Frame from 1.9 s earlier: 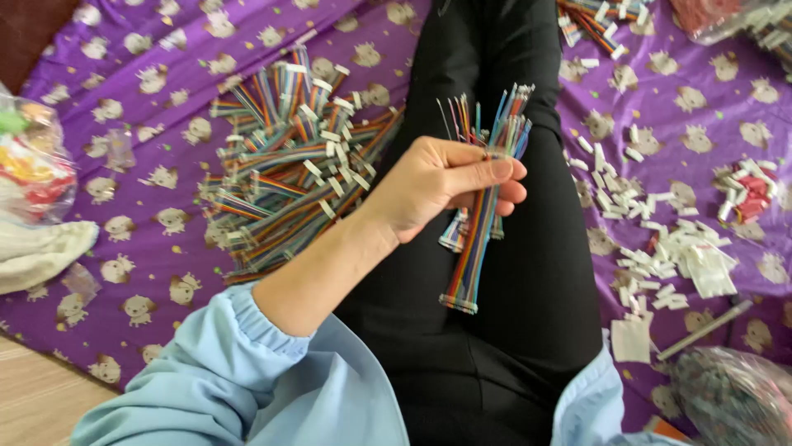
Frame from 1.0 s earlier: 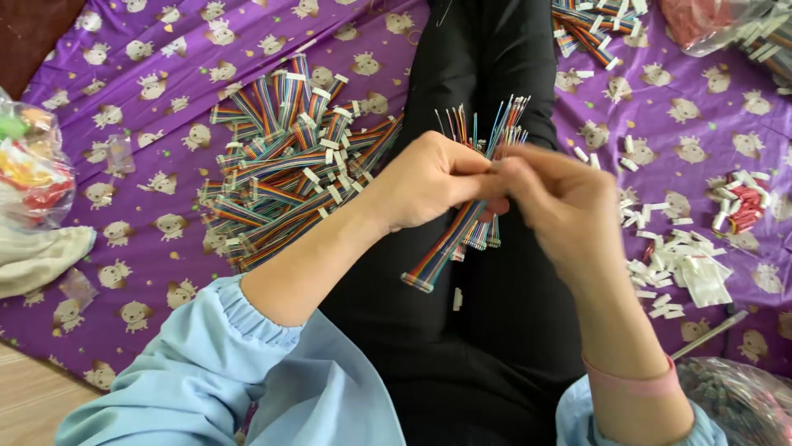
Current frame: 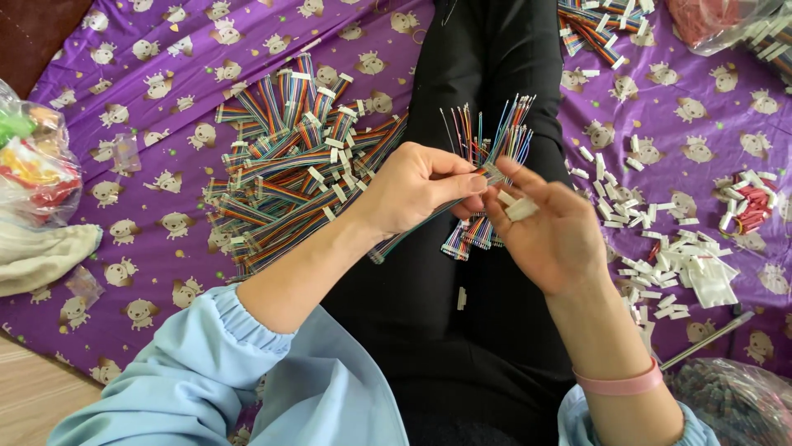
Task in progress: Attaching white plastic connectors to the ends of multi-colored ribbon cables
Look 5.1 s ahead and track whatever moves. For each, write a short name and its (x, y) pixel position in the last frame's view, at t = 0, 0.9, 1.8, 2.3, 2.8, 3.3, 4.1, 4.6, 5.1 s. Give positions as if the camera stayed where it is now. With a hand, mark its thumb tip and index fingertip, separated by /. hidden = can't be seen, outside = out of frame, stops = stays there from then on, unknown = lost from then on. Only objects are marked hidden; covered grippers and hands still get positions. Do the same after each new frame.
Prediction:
rainbow ribbon cable: (429, 216) (418, 237) (394, 234) (394, 234) (392, 238) (392, 238) (388, 238) (385, 243) (385, 249)
white plastic connector: (520, 209) (486, 214) (483, 230) (482, 231) (479, 235) (480, 239) (476, 240) (473, 246) (472, 252)
left hand: (488, 185)/(489, 193) (480, 226)/(480, 230) (464, 243)/(463, 243) (464, 244)/(462, 246) (460, 245)/(459, 248) (460, 250)/(463, 249) (456, 250)/(456, 253) (453, 257)/(453, 259) (453, 259)/(454, 265)
right hand: (523, 187)/(499, 161) (486, 204)/(473, 212) (492, 232)/(482, 221) (491, 229)/(480, 219) (485, 234)/(476, 224) (485, 242)/(479, 228) (477, 245)/(476, 231) (474, 249)/(472, 235) (478, 254)/(470, 241)

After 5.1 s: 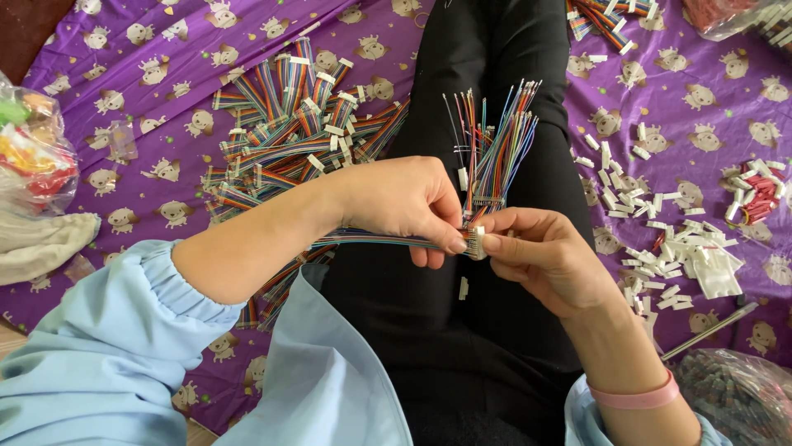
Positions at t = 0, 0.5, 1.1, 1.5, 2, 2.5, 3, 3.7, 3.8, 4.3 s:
rainbow ribbon cable: (389, 238) (389, 239) (385, 245) (389, 243) (399, 236) (402, 220) hidden hidden hidden hidden
rainbow ribbon cable: hidden hidden hidden hidden hidden hidden (505, 152) (484, 128) (485, 127) (483, 134)
white plastic connector: (478, 242) (478, 243) (468, 229) (470, 227) (479, 224) (481, 211) hidden hidden hidden hidden
left hand: (458, 248)/(459, 254) (458, 248)/(460, 254) (454, 240)/(456, 249) (449, 231)/(447, 251) (467, 229)/(457, 244) (461, 220)/(442, 230) (399, 188)/(404, 175) (504, 181)/(507, 179) (495, 186)/(492, 183) (509, 186)/(511, 188)
right hand: (483, 243)/(476, 230) (482, 245)/(475, 231) (464, 231)/(465, 222) (467, 231)/(472, 221) (475, 227)/(477, 217) (476, 216)/(476, 212) (492, 208)/(514, 217) (516, 199)/(490, 214) (504, 206)/(479, 211) (480, 221)/(482, 225)

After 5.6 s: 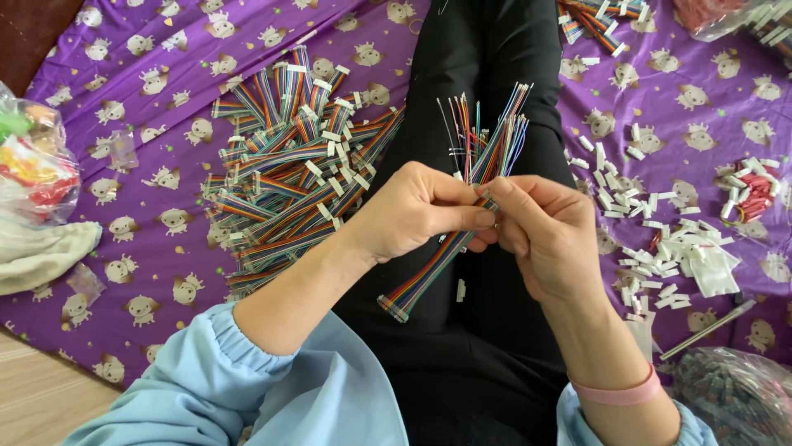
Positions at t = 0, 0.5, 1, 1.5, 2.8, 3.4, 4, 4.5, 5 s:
rainbow ribbon cable: (442, 256) (440, 256) (438, 260) (434, 254) (413, 259) (401, 259) (395, 250) (390, 249) (384, 255)
white plastic connector: hidden hidden hidden hidden (488, 225) (479, 241) (484, 241) (480, 240) (475, 240)
left hand: (494, 224)/(499, 215) (493, 227)/(495, 218) (491, 228)/(493, 220) (494, 220)/(495, 217) (474, 244)/(477, 244) (469, 263)/(474, 261) (464, 260)/(466, 259) (459, 256)/(462, 255) (458, 255)/(458, 257)
right hand: (495, 178)/(479, 180) (498, 186)/(482, 194) (504, 193)/(483, 205) (503, 187)/(486, 188) (484, 237)/(475, 205) (484, 246)/(471, 234) (490, 247)/(479, 230) (486, 244)/(479, 230) (478, 242)/(474, 232)

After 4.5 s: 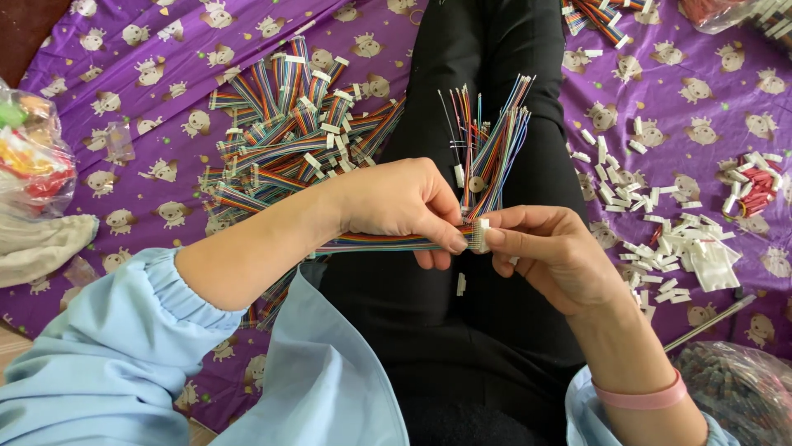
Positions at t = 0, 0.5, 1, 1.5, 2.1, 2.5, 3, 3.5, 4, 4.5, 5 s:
rainbow ribbon cable: (391, 243) (385, 249) (385, 253) (390, 245) (397, 226) (356, 203) hidden hidden hidden hidden hidden
rainbow ribbon cable: hidden hidden hidden hidden hidden hidden (499, 166) (500, 185) (657, 127) (542, 161) (477, 184)
white plastic connector: (481, 234) (476, 235) (468, 232) (468, 234) (480, 216) (431, 183) hidden hidden hidden hidden hidden
left hand: (461, 250)/(463, 250) (460, 250)/(459, 252) (458, 247)/(460, 255) (455, 235)/(451, 256) (456, 219)/(446, 232) (408, 201)/(413, 203) (456, 222)/(455, 226) (491, 184)/(501, 189) (472, 171)/(474, 172) (515, 224)/(530, 214) (499, 180)/(508, 185)
right hand: (488, 238)/(481, 224) (480, 237)/(476, 226) (461, 241)/(464, 224) (461, 241)/(465, 229) (471, 222)/(474, 214) (504, 206)/(503, 201) (464, 227)/(491, 236) (527, 247)/(521, 259) (661, 229)/(664, 261) (499, 235)/(491, 244) (481, 264)/(479, 271)

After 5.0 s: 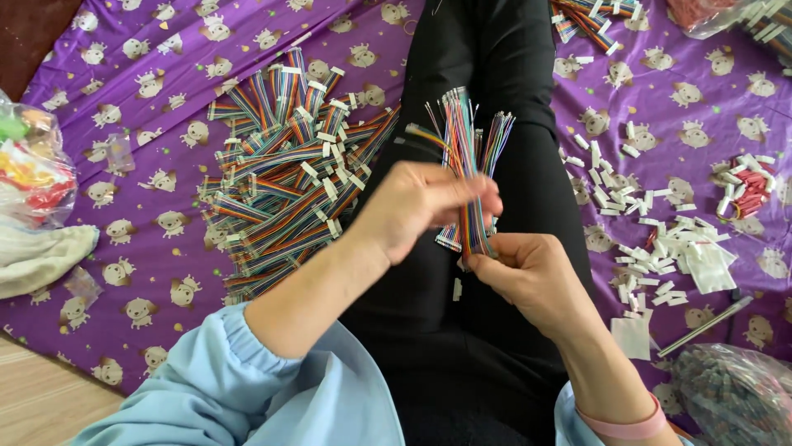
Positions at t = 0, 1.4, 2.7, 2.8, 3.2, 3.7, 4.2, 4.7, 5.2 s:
rainbow ribbon cable: (468, 186) (448, 275) (440, 278) (437, 277) (438, 285) (439, 278) (438, 277) (427, 283) (421, 257)
left hand: (488, 181)/(498, 187) (496, 231)/(493, 247) (493, 240)/(490, 252) (495, 240)/(488, 254) (489, 236)/(492, 247) (488, 237)/(491, 240) (488, 240)/(488, 244) (481, 244)/(484, 243) (481, 219)/(484, 231)
right hand: (473, 264)/(472, 271) (485, 199)/(476, 197) (496, 205)/(484, 211) (492, 205)/(485, 211) (492, 199)/(474, 209) (501, 198)/(500, 230) (502, 201)/(482, 221) (469, 217)/(463, 205) (485, 189)/(476, 184)

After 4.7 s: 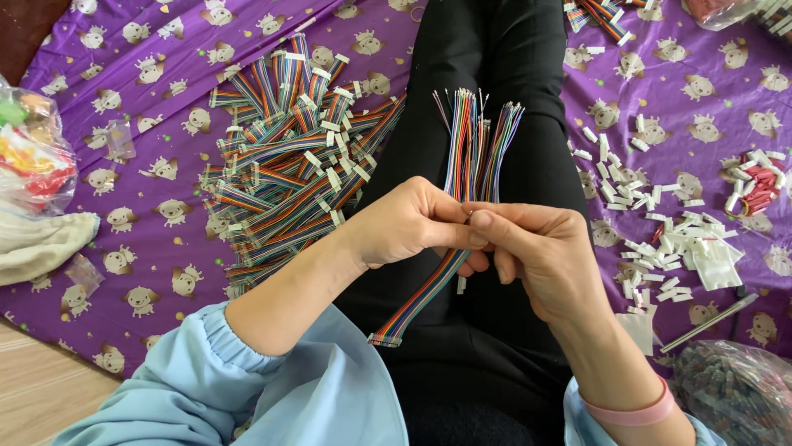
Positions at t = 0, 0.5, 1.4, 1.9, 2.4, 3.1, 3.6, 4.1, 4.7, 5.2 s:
rainbow ribbon cable: (433, 282) (427, 256) (423, 236) (415, 242) (419, 256) (411, 265) (414, 271) (401, 262) stops
white plastic connector: hidden hidden hidden (486, 218) (486, 225) (480, 252) (476, 257) (490, 258) (488, 258) (482, 254)
left hand: (489, 243)/(492, 242) (489, 218)/(492, 230) (484, 214)/(488, 223) (476, 227)/(479, 236) (477, 244)/(478, 250) (465, 269)/(466, 276) (471, 281)/(476, 286) (464, 271)/(467, 275) (465, 271)/(468, 274) (462, 269)/(466, 269)
right hand: (477, 216)/(471, 203) (494, 187)/(484, 181) (503, 184)/(483, 211) (494, 225)/(488, 178) (505, 212)/(493, 208) (485, 264)/(473, 257) (477, 267)/(465, 255) (498, 261)/(486, 246) (498, 258)/(484, 247) (487, 256)/(483, 245)

